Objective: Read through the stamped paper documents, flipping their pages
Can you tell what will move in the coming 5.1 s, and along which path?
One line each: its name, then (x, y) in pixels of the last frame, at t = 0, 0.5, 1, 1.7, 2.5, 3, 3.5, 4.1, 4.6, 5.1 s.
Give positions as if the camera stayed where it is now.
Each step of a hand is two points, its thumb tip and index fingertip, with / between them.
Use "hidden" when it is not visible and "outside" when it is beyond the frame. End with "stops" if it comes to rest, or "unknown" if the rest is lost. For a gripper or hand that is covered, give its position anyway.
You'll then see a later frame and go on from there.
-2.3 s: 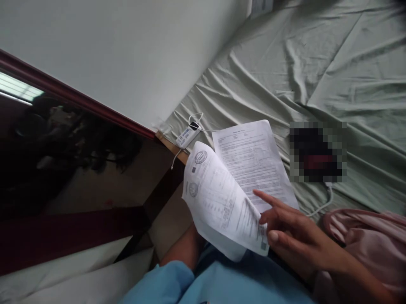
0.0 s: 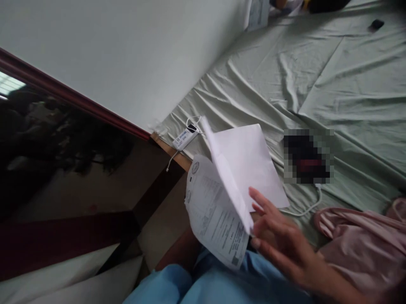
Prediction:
stack of stamped paper documents: (232, 190) (223, 194) (214, 199) (242, 186) (254, 209) (263, 230) (266, 228) (256, 223) (256, 210) (255, 203)
right hand: (256, 244)/(253, 243) (263, 243)/(256, 241) (313, 209)/(305, 201) (271, 189)/(260, 182) (292, 197)/(304, 171) (261, 167)/(262, 175) (249, 165)/(251, 171) (245, 162)/(246, 167) (237, 158)/(238, 161) (237, 153)/(239, 157)

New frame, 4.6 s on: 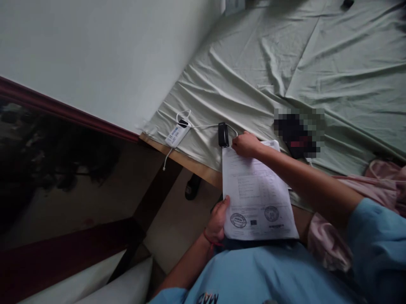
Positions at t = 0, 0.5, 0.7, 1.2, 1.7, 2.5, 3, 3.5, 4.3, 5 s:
stack of stamped paper documents: (257, 191) (255, 185) (253, 186) (252, 188) (249, 191) (250, 189) (231, 196) (218, 180) (250, 168) (252, 172)
left hand: (230, 196)/(237, 200) (228, 196)/(236, 199) (227, 196)/(236, 200) (226, 197)/(234, 200) (224, 196)/(233, 200) (224, 197)/(233, 201) (210, 219)/(214, 230) unknown
right hand: (233, 146)/(234, 149) (233, 142)/(234, 146) (231, 142)/(234, 147) (229, 141)/(219, 143) (227, 142)/(215, 142) (227, 142)/(217, 142) (279, 168)/(283, 149) (258, 179)/(243, 184) (275, 163)/(269, 157) (277, 162)/(272, 159)

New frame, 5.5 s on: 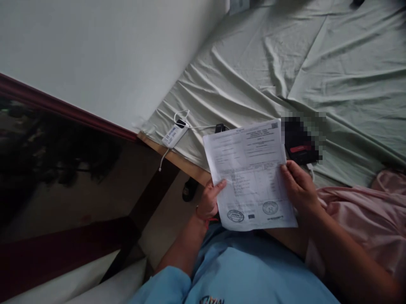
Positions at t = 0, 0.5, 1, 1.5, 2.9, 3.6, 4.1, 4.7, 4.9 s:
stack of stamped paper documents: (249, 176) (247, 177) (240, 175) (244, 176) (240, 156) (236, 162) (230, 165) (261, 187) (260, 187)
left hand: (226, 180)/(229, 174) (226, 180)/(228, 174) (219, 177)/(220, 171) (218, 182)/(223, 191) (221, 179)/(225, 182) (228, 186)/(231, 182) (232, 196)/(234, 190) (238, 222)/(242, 216) (231, 206)/(233, 200)
right hand: (280, 166)/(273, 168) (277, 169)/(271, 169) (272, 172)/(266, 173) (275, 170)/(269, 171) (269, 173)/(268, 173) (243, 204)/(235, 186) (243, 209)/(243, 199) (272, 177)/(271, 174) (271, 178)/(271, 175)

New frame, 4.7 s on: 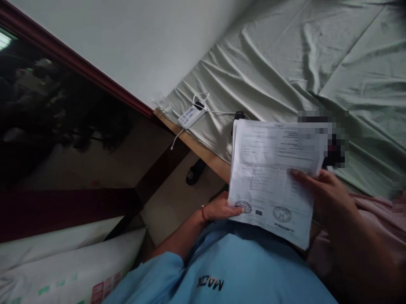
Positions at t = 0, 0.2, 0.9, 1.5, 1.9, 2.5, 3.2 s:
stack of stamped paper documents: (275, 179) (274, 179) (267, 184) (263, 195) (261, 188) (265, 176) (258, 161)
left hand: (245, 209)/(249, 204) (242, 192)/(243, 188) (233, 167)/(236, 162) (237, 189)/(243, 185) (233, 184)/(241, 194) unknown
right hand: (291, 171)/(288, 168) (289, 171)/(287, 169) (280, 178)/(275, 173) (283, 174)/(273, 181) (287, 168)/(278, 168) (294, 166)/(287, 168) (287, 168)/(285, 173)

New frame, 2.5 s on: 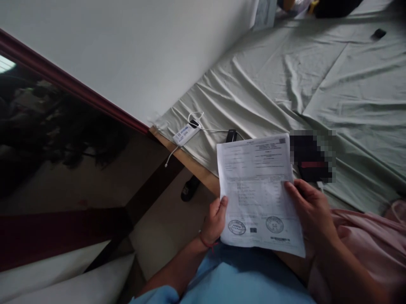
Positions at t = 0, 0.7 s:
stack of stamped paper documents: (258, 194) (251, 178)

